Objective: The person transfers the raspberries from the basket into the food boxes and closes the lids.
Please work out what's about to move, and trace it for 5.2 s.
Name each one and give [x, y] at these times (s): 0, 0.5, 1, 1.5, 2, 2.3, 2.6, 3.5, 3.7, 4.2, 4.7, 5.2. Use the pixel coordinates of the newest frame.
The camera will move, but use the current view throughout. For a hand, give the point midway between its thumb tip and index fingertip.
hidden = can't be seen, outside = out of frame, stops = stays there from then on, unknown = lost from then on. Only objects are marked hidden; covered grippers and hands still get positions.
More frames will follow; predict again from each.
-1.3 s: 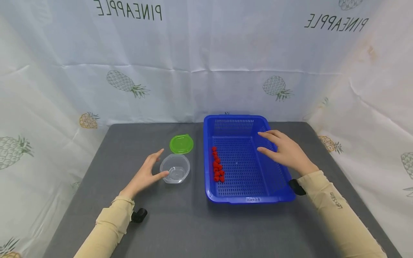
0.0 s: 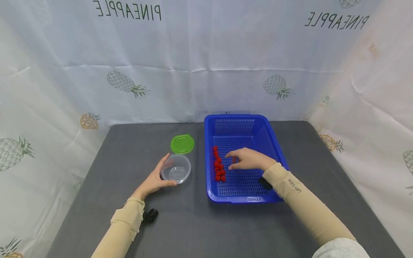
red raspberry: [223, 178] [223, 178] [223, 178] [222, 178] [223, 179] [222, 176] [222, 173] [215, 157] [209, 154] [186, 149] [173, 153] [168, 162]
right hand: [227, 166] [223, 178] [225, 182] [225, 181] [226, 182] [226, 179] [225, 176] [219, 160] [212, 157] [188, 151] [173, 155] [168, 163]

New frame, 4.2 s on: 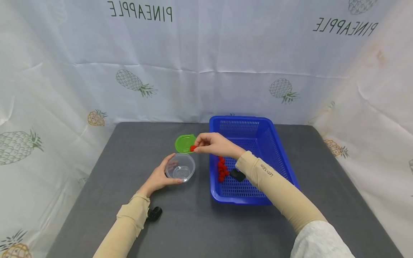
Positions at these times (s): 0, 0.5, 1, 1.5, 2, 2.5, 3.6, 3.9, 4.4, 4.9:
red raspberry: [192, 148] [179, 152] [173, 160] [175, 162] [188, 169] stops
right hand: [194, 150] [180, 154] [174, 161] [175, 163] [176, 165] [176, 166] [195, 142] [208, 144] [219, 152] [222, 160]

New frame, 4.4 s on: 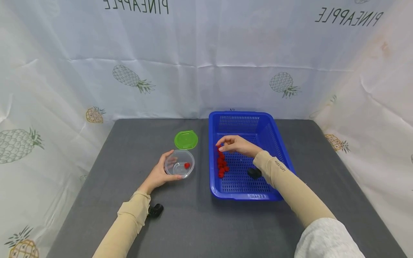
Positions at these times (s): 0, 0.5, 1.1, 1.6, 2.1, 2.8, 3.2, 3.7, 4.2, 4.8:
red raspberry: [219, 161] [219, 161] [219, 161] [219, 161] [220, 161] [220, 156] [218, 144] [204, 132] [182, 127] [167, 144]
right hand: [219, 149] [222, 157] [221, 161] [220, 162] [222, 163] [221, 157] [219, 146] [204, 131] [182, 125] [166, 144]

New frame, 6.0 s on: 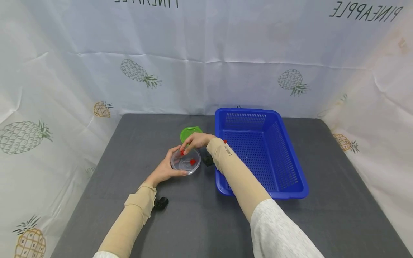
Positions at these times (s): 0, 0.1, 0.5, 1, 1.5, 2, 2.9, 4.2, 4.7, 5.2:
red raspberry: [182, 153] [183, 154] [179, 165] stops
right hand: [181, 153] [181, 153] [181, 153] [178, 150] [182, 137] unknown

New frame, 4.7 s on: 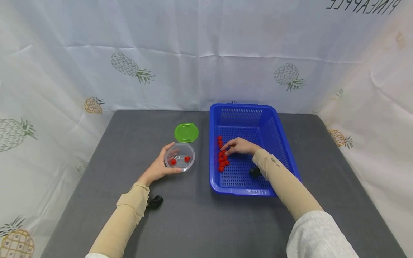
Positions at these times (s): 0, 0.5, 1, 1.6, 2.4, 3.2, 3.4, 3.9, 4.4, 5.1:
red raspberry: [223, 151] [224, 152] [226, 151] [226, 143] [202, 135] [180, 130] [174, 132] [171, 136] [173, 144] [179, 150]
right hand: [223, 153] [224, 154] [226, 152] [225, 145] [202, 136] [179, 132] [173, 132] [169, 138] [172, 147] [178, 152]

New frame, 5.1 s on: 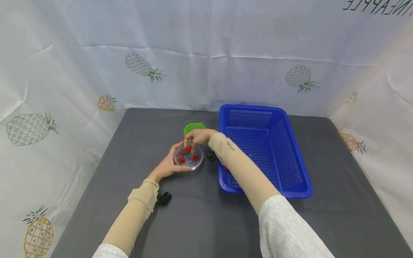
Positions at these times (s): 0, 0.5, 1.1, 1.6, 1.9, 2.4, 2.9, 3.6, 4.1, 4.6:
right hand: [187, 151] [188, 151] [187, 150] [185, 144] [190, 137] [214, 129] [229, 133] [234, 149] [234, 157] [233, 159]

